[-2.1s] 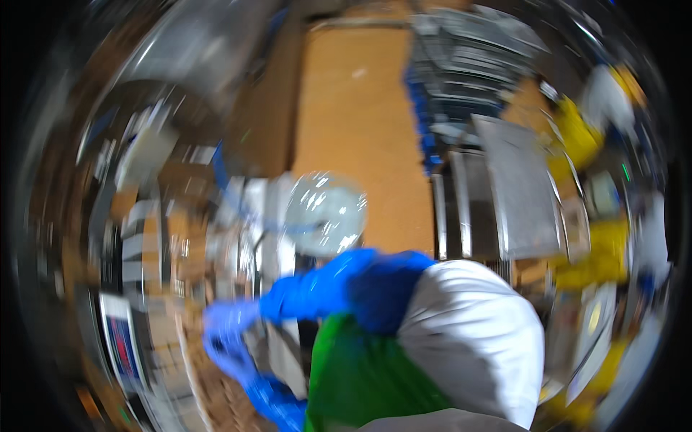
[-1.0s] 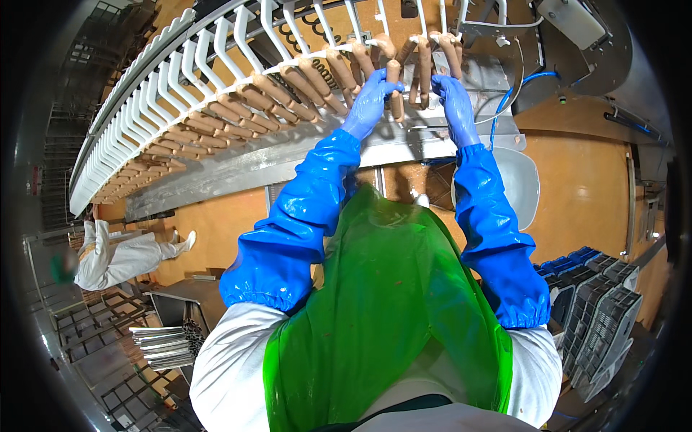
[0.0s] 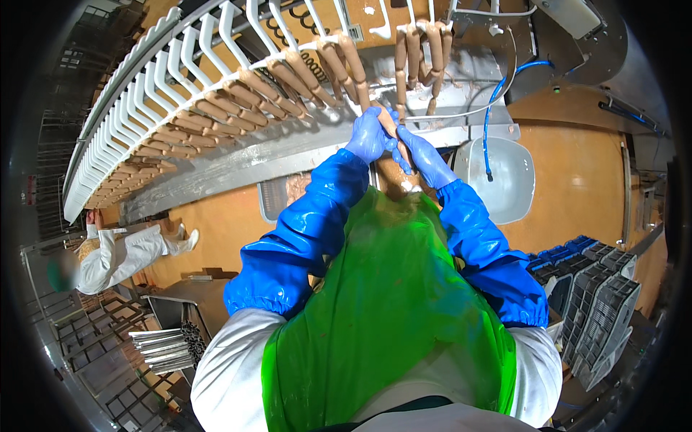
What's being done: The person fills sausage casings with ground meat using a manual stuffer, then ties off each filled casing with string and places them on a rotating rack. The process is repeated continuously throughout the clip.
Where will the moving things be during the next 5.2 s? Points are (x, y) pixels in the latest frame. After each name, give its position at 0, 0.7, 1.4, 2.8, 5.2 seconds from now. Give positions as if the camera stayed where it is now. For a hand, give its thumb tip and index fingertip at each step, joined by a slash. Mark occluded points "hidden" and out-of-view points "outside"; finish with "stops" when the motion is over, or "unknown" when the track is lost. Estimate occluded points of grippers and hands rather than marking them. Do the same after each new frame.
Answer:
string of linked sausages: (387, 122) (391, 108) (394, 76) (406, 112) (289, 70)
left hand: (382, 111)/(389, 112) (370, 78)/(378, 80) (370, 50)/(368, 56) (403, 67)/(414, 67) (279, 78)/(289, 80)
right hand: (399, 127)/(390, 145) (392, 119)/(394, 108) (403, 93)/(405, 86) (409, 111)/(408, 113) (289, 78)/(284, 70)

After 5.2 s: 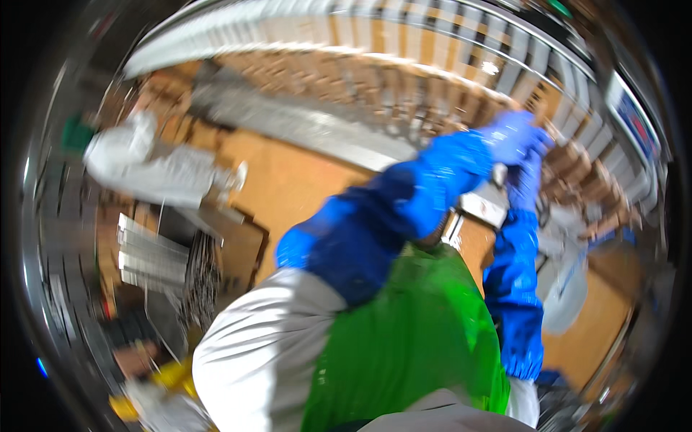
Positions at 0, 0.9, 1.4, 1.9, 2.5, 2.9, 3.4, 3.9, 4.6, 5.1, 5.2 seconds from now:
string of linked sausages: (535, 146) (507, 164) (491, 170) (484, 156) (409, 145) (354, 116) (346, 101) (338, 87) (317, 75) (323, 110) (316, 112)
left hand: (538, 153)/(534, 156) (466, 197)/(461, 175) (488, 175)/(487, 174) (446, 134)/(439, 120) (413, 147)/(422, 137) (363, 107)/(367, 112) (382, 105)/(384, 108) (342, 86)/(351, 90) (322, 76)/(332, 80) (309, 96)/(314, 97) (303, 102)/(309, 102)
right hand: (524, 146)/(521, 134) (495, 176)/(493, 179) (497, 167)/(489, 173) (484, 167)/(479, 170) (505, 242)/(503, 235) (601, 278)/(603, 276) (563, 311)/(562, 309) (402, 101)/(396, 99) (316, 94)/(321, 93) (319, 139)/(313, 141) (316, 147)/(313, 149)

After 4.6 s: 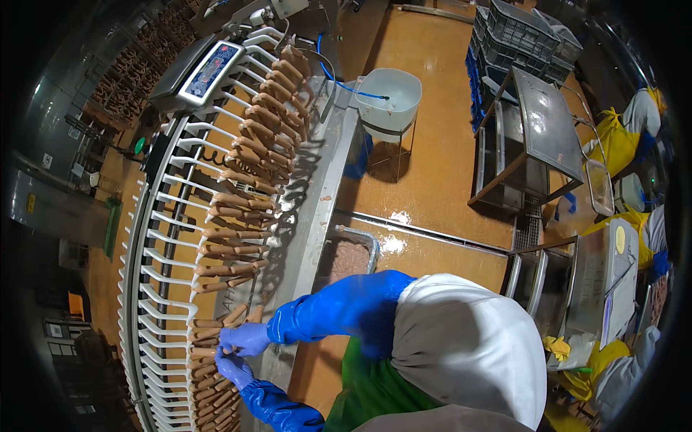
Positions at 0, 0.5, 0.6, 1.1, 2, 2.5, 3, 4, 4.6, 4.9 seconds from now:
string of linked sausages: (218, 350) (246, 348) (248, 353) (238, 358) (225, 414) (240, 426) (218, 324) (236, 340) (233, 346) (238, 349)
left hand: (218, 346)/(222, 339) (232, 358)/(233, 354) (238, 363)/(238, 359) (229, 409)/(225, 405) (231, 420)/(233, 414) (233, 429)/(231, 425) (216, 343)/(211, 332) (218, 336)/(217, 327) (245, 354)/(241, 347) (248, 359)/(256, 358)
right hand: (230, 352)/(230, 348) (269, 352)/(273, 357) (277, 355)/(281, 358) (273, 369)/(266, 365) (249, 422)/(239, 424) (258, 420)/(259, 417) (258, 355)/(258, 350) (249, 356)/(253, 349) (236, 353)/(239, 345) (237, 351)/(234, 346)

